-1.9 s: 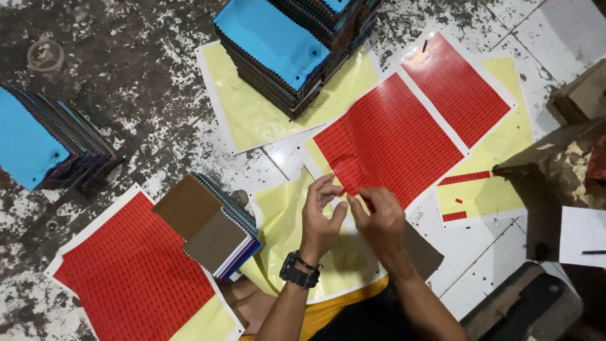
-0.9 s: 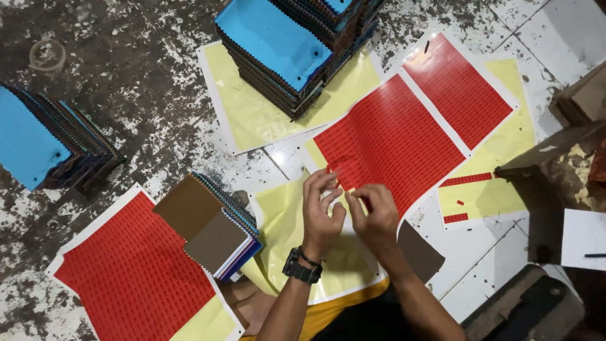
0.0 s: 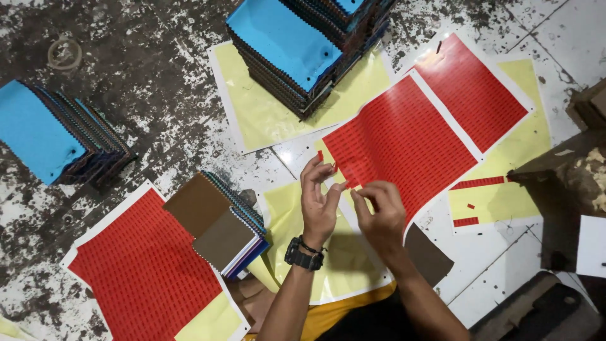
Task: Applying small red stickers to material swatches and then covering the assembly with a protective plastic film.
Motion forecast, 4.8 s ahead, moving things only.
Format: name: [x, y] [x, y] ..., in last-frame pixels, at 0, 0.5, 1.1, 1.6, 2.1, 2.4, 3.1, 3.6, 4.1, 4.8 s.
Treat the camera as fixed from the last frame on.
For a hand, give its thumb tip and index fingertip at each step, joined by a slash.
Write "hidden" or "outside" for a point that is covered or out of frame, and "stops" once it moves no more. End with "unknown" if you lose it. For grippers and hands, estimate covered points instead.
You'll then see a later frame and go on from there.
multicolored fabric swatch book: [218, 224] [218, 224] [218, 224] [218, 224] [218, 224] [218, 224] [218, 224] [218, 224] [229, 219] [235, 217]
small red sticker: [320, 155] [308, 160] [305, 158] [303, 161] [303, 159] [303, 162] [192, 232] [147, 258] [114, 228] [125, 213]
small red sticker: [335, 167] [332, 175] [328, 170] [327, 174] [326, 172] [326, 174] hidden hidden [109, 255] [115, 240]
small red sticker: [346, 185] [344, 187] [346, 182] [342, 184] [343, 182] [341, 184] [220, 248] [184, 258] [176, 205] hidden
left hand: [337, 183]/[328, 165] [310, 188]/[307, 163] [300, 186]/[304, 160] [296, 188]/[301, 161] [292, 183]/[301, 159] [293, 183]/[302, 160] [189, 257]/[219, 248] [141, 278]/[176, 260] [165, 238]/[163, 224] [174, 230]/[172, 211]
right hand: [353, 192]/[359, 192] [354, 190]/[369, 180] [340, 211]/[349, 209] [348, 185]/[361, 174] [354, 186]/[360, 180] [354, 186]/[355, 186] [248, 241]/[239, 234] [203, 251]/[197, 250] [182, 204]/[180, 203] [194, 198]/[179, 192]

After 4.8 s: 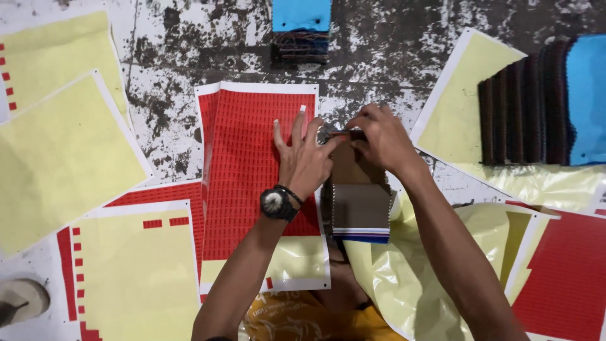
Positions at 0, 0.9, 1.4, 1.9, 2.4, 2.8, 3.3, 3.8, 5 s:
small red sticker: [303, 108] [326, 134] [339, 148] [340, 135] hidden hidden hidden hidden hidden
small red sticker: [276, 121] hidden hidden hidden hidden hidden [339, 149] [342, 137] hidden
left hand: [325, 157]/[337, 140] [329, 158]/[340, 134] [328, 160]/[341, 134] [318, 151]/[329, 144] [327, 147]/[335, 143] [308, 149]/[316, 125] [325, 150]/[334, 128] [324, 154]/[335, 142] [329, 137]/[335, 122]
right hand: [355, 145]/[349, 128] [347, 153]/[345, 148] [347, 152]/[346, 148] [352, 143]/[347, 144] [351, 140]/[347, 129] [355, 148]/[356, 147] [348, 151]/[344, 149] [349, 145]/[345, 143] [352, 158]/[348, 154]

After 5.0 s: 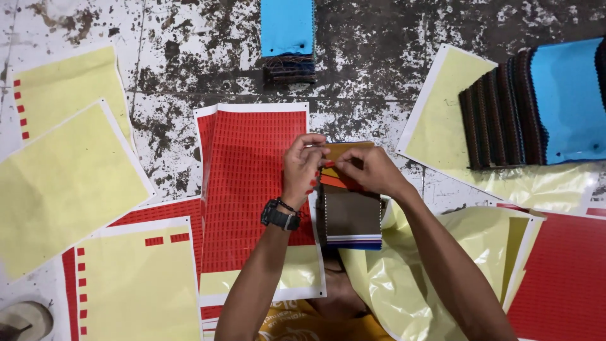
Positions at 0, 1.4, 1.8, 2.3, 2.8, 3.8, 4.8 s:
small red sticker: [312, 183] [304, 176] [326, 176] hidden hidden [331, 170] hidden
small red sticker: [317, 174] [308, 167] [331, 168] [332, 152] hidden hidden hidden
small red sticker: [309, 191] [300, 185] [322, 185] hidden hidden hidden hidden
left hand: [318, 151]/[322, 137] [315, 145]/[319, 133] [331, 143]/[333, 134] [314, 157]/[321, 154] [321, 160]/[329, 156] [323, 136]/[331, 136] [329, 155]/[323, 140]
right hand: [341, 170]/[337, 166] [341, 181]/[340, 170] [337, 171]/[333, 170] [339, 154]/[338, 156] [350, 157]/[345, 143] [337, 174]/[332, 172] [343, 156]/[342, 138]

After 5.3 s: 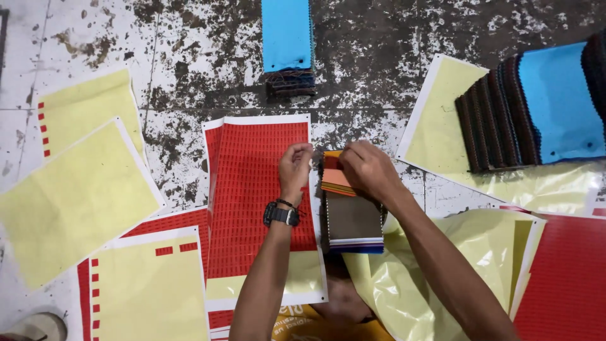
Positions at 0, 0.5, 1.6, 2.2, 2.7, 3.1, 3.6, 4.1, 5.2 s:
red sticker sheet: [562, 279] [562, 279] [562, 279] [562, 279] [562, 279] [562, 279] [562, 279] [562, 279] outside
small red sticker: [303, 189] [328, 182] [329, 156] hidden hidden hidden hidden hidden hidden
left hand: [309, 151]/[309, 145] [312, 135]/[335, 141] [330, 160]/[324, 146] [324, 157]/[315, 144] [327, 155]/[337, 162] [324, 149]/[340, 151] [324, 155]/[337, 158] [342, 167]/[344, 158] [538, 303]/[546, 281]
right hand: [346, 162]/[343, 162] [334, 182]/[331, 182] [338, 162]/[335, 161] [345, 158]/[350, 161] [343, 195]/[340, 174] [355, 174]/[349, 149] [367, 232]/[361, 218] [352, 250]/[352, 230] [530, 294]/[528, 281]

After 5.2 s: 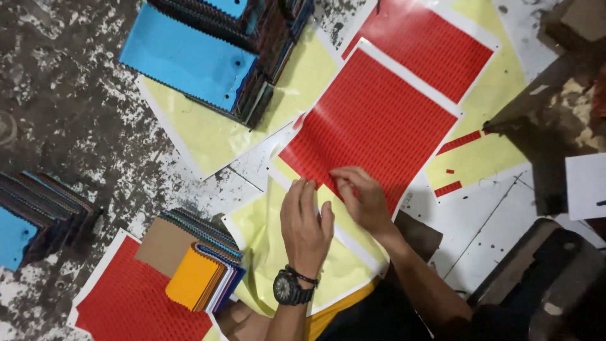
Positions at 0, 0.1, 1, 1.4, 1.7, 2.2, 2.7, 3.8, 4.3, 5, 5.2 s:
red sticker sheet: [367, 134] [369, 131] [364, 140] [360, 142] [361, 140] [358, 143] [361, 140] [373, 139] [376, 123] stops
small red sticker: hidden hidden hidden [313, 181] [291, 186] [286, 176] [282, 176] [238, 175] [198, 223] hidden hidden
small red sticker: hidden hidden hidden hidden [308, 193] hidden hidden [261, 180] hidden hidden hidden
small red sticker: hidden hidden hidden hidden hidden hidden [302, 189] [282, 189] [216, 236] [144, 267] [133, 262]
left hand: [326, 200]/[313, 182] [325, 199]/[309, 180] [307, 199]/[305, 194] [307, 204]/[286, 181] [306, 198]/[287, 183] [301, 202]/[280, 177] [301, 196]/[272, 177] [274, 193]/[245, 181] [199, 250]/[213, 232] [124, 322]/[105, 312] [128, 299]/[124, 291]
right hand: [339, 181]/[330, 173] [325, 185]/[325, 172] [314, 192]/[320, 175] [310, 188]/[315, 181] [323, 190]/[322, 171] [308, 182]/[317, 181] [308, 181]/[316, 167] [302, 177]/[307, 178] [257, 235]/[254, 214] [150, 268]/[156, 264] [138, 257]/[140, 255]

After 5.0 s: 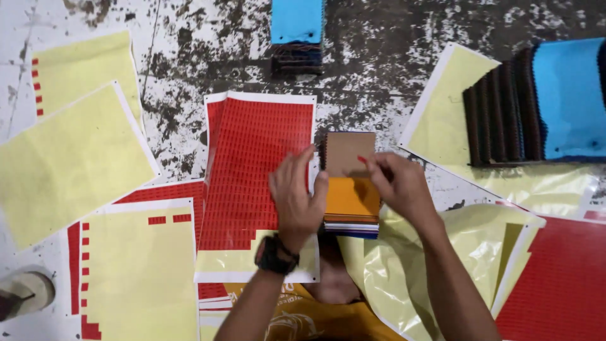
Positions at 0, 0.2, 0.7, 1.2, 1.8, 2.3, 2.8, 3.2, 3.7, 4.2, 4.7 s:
small red sticker: [363, 159] [334, 139] [334, 138] hidden hidden hidden hidden hidden hidden hidden hidden
left hand: [322, 173]/[315, 150] [310, 156]/[314, 148] [316, 148]/[329, 140] [314, 150]/[326, 131] [316, 149]/[326, 129] [318, 148]/[323, 124] [320, 143]/[329, 140] [307, 143]/[318, 123] [314, 144]/[328, 121] [310, 148]/[323, 137] [317, 145]/[328, 140]
right hand: [368, 166]/[369, 167] [344, 141]/[342, 141] [341, 140]/[340, 142] [342, 140]/[341, 134] [337, 148]/[337, 140] [341, 143]/[340, 142] [343, 145]/[344, 130] [339, 138]/[345, 141] [340, 144]/[337, 142] [343, 145]/[342, 144] [341, 143]/[341, 133]

